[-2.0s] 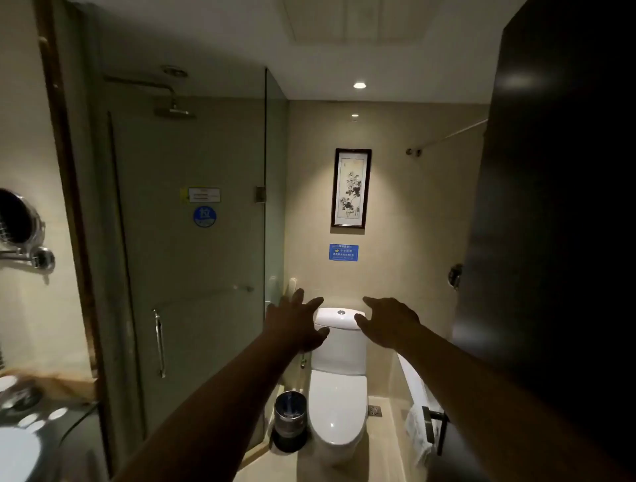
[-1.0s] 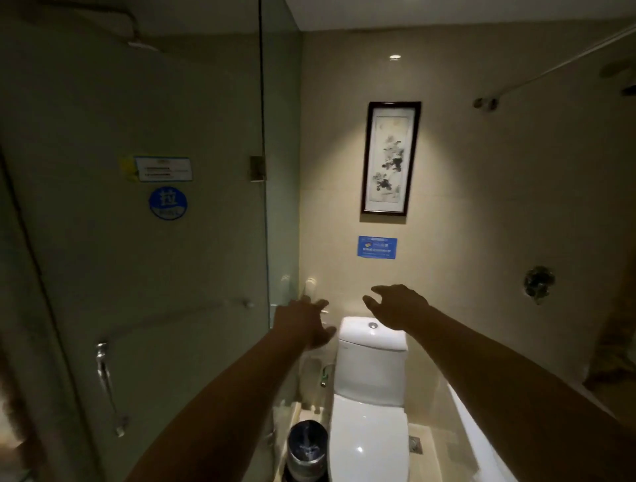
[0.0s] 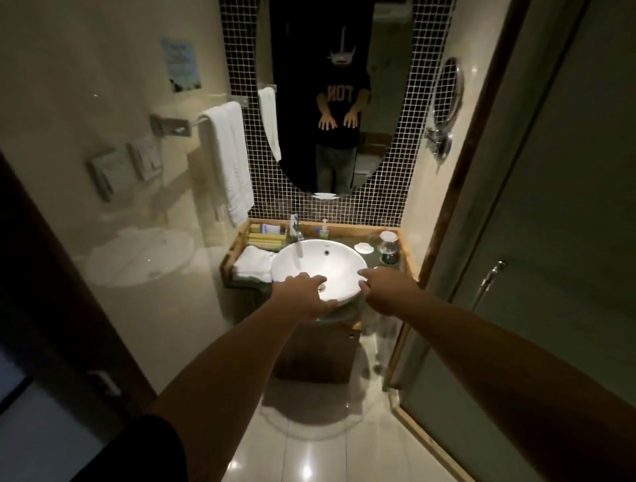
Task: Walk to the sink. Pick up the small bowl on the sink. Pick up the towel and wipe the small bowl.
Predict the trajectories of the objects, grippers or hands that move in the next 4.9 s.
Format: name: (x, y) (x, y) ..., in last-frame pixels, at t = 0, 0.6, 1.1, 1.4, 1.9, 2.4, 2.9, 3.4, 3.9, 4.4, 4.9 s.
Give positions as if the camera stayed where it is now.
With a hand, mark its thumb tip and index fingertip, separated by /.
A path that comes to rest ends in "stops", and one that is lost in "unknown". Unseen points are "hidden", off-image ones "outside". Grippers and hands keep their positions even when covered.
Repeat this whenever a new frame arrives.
small white shell-shaped bowl: (364, 247) (364, 247) (364, 247) (364, 247) (364, 247) (364, 247) (364, 247) (360, 250) (355, 238) (330, 231) (322, 233)
left hand: (343, 302)/(323, 279) (330, 260)/(320, 246) (328, 212)/(318, 203) (322, 213)/(314, 209) (325, 223)/(322, 220) (318, 234)/(311, 233) (333, 246)/(330, 243) (353, 242)/(352, 240) (342, 231)/(341, 231) (304, 241)/(307, 238) (301, 244)/(301, 240)
right hand: (359, 279)/(359, 270) (355, 234)/(359, 226) (342, 190)/(342, 183) (332, 196)/(333, 193) (337, 198)/(340, 197) (320, 215)/(318, 215) (354, 239)/(355, 236) (358, 254)/(359, 241) (349, 240)/(357, 231) (332, 240)/(321, 228) (324, 244)/(312, 227)

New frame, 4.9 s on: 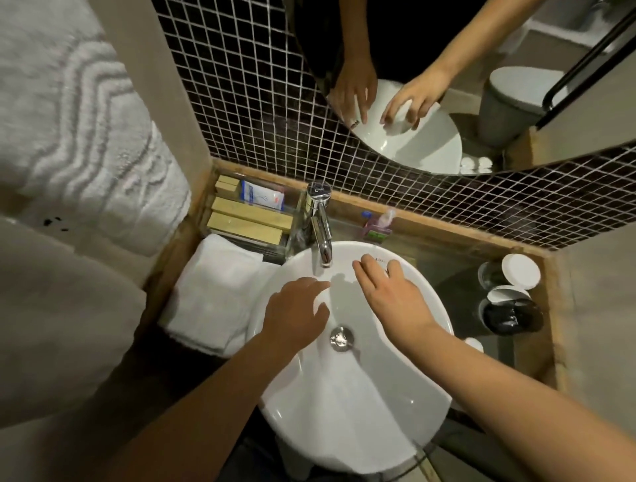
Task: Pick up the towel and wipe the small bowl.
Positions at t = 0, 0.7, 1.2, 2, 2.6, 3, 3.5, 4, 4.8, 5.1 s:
small white shell-shaped bowl: (383, 268) (351, 318) (327, 318) (345, 311) (367, 302) (358, 299) (371, 283) (345, 305) (346, 295) (353, 306)
small white hand towel: (217, 295) (217, 295) (217, 284) (357, 277) (338, 329) (324, 321) (298, 283) (316, 292) (281, 259) (313, 291)
left hand: (324, 304)/(326, 281) (270, 312)/(265, 284) (250, 321)/(231, 275) (355, 313)/(355, 258) (338, 313)/(338, 309) (346, 332)/(353, 311) (298, 327)/(336, 293) (320, 321)/(310, 277) (306, 301)/(303, 275) (323, 322)/(330, 299)
right hand: (382, 311)/(361, 257) (328, 344)/(361, 289) (307, 342)/(337, 290) (329, 335)/(333, 312) (346, 340)/(363, 257) (338, 332)/(349, 255) (343, 324)/(367, 252) (316, 360)/(333, 267) (328, 339)/(351, 239) (323, 347)/(334, 253)

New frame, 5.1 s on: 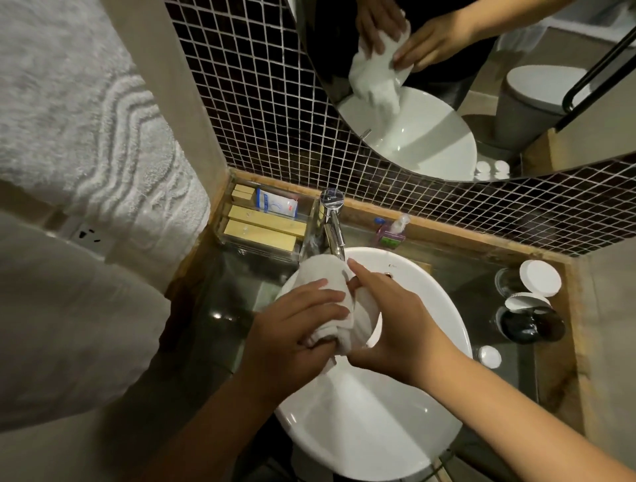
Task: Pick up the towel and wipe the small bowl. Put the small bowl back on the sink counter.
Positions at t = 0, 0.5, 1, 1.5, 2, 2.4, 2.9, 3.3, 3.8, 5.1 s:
small white shell-shaped bowl: (366, 313) (349, 316) (341, 320) (305, 309) (329, 304) (391, 292) (467, 280) (470, 271) (484, 269) (465, 283)
small white hand towel: (326, 298) (297, 288) (239, 300) (234, 302) (230, 298) (248, 287) stops
left hand: (336, 329)/(342, 307) (288, 316)/(294, 293) (241, 317)/(241, 296) (266, 323)/(256, 291) (261, 310)/(242, 285) (383, 290)/(379, 272) (451, 265)/(459, 265) (471, 245)/(474, 242) (472, 268)/(471, 259) (439, 283)/(462, 263)
right hand: (336, 354)/(347, 261) (331, 351)/(334, 260) (316, 360)/(322, 302) (299, 337)/(294, 293) (328, 286)/(329, 300) (405, 269)/(390, 271) (491, 285)/(492, 265) (476, 285)/(482, 270) (477, 283)/(481, 286) (480, 291)/(475, 294)

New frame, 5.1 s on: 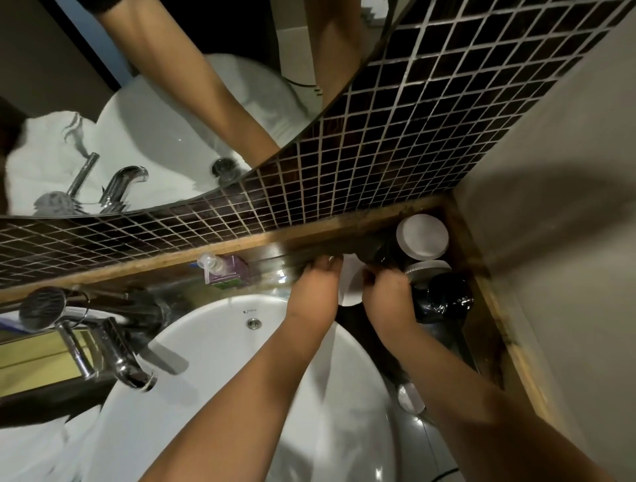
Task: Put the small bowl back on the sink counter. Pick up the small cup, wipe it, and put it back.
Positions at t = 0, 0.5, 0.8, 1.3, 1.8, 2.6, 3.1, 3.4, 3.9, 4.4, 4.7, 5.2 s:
small round white cap-like cup: hidden hidden (457, 414) (443, 403) (436, 344) (357, 276) (340, 282) (345, 282) (345, 282) hidden hidden hidden
left hand: (320, 296)/(337, 255) (386, 380)/(388, 349) (434, 426)/(435, 372) (401, 394)/(436, 353) (393, 332)/(395, 314) (338, 291)/(334, 272) (323, 299)/(322, 292) (383, 345)/(382, 325) (411, 421)/(420, 399) (376, 309)/(369, 289) (357, 280)/(352, 266) (361, 282)/(354, 265)
right hand: (372, 280)/(370, 283) (411, 365)/(413, 338) (460, 431)/(469, 392) (441, 408)/(447, 374) (425, 361)/(435, 332) (354, 278)/(354, 260) (335, 289)/(339, 266) (410, 341)/(407, 323) (463, 440)/(463, 402) (391, 373)/(396, 336) (363, 334)/(374, 298) (365, 328)/(370, 295)

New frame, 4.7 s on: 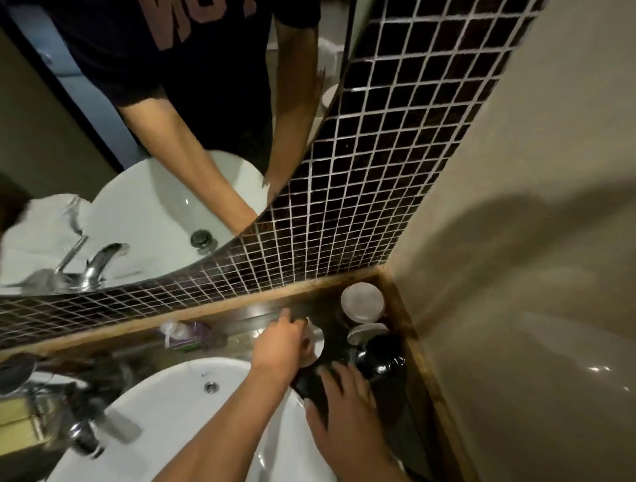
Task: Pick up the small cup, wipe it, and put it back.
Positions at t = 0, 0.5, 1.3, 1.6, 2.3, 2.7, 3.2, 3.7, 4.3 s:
small round white cap-like cup: (360, 466) (360, 466) (360, 466) (360, 466) (299, 339) stops
left hand: (307, 342)/(304, 329) (311, 344)/(306, 328) (295, 367)/(285, 331) (296, 364)/(282, 331) (295, 345)/(291, 322) (295, 349)/(291, 327) (298, 350)/(294, 329) (289, 361)/(277, 321) (298, 365)/(281, 330)
right hand: (307, 394)/(321, 359) (311, 388)/(318, 356) (303, 368)/(306, 323) (303, 366)/(306, 325) (298, 349)/(299, 320) (302, 350)/(301, 322) (304, 348)/(298, 323) (299, 371)/(309, 321) (300, 365)/(310, 327)

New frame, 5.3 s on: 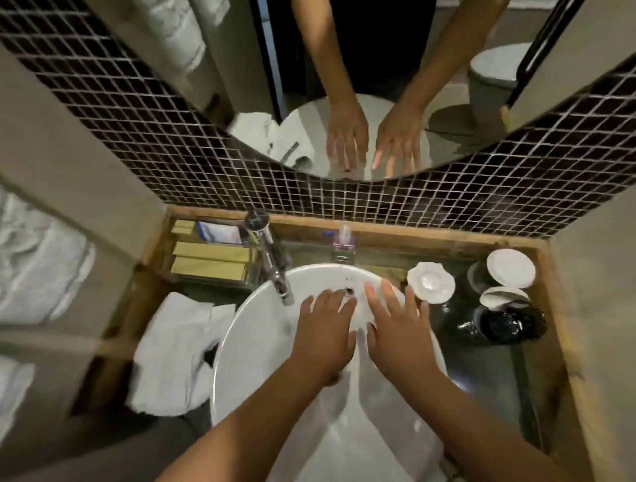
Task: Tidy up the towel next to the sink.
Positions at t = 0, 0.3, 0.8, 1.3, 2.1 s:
small white hand towel: (177, 353) (177, 353) (190, 331) (193, 338) (194, 327)
left hand: (361, 326)/(355, 293) (237, 349)/(230, 329) (208, 391)/(182, 361) (167, 383)/(169, 379) (197, 377)/(183, 354)
right hand: (359, 321)/(370, 278) (229, 359)/(226, 317) (177, 339)/(182, 323) (176, 334)/(167, 320) (175, 340)/(171, 314)

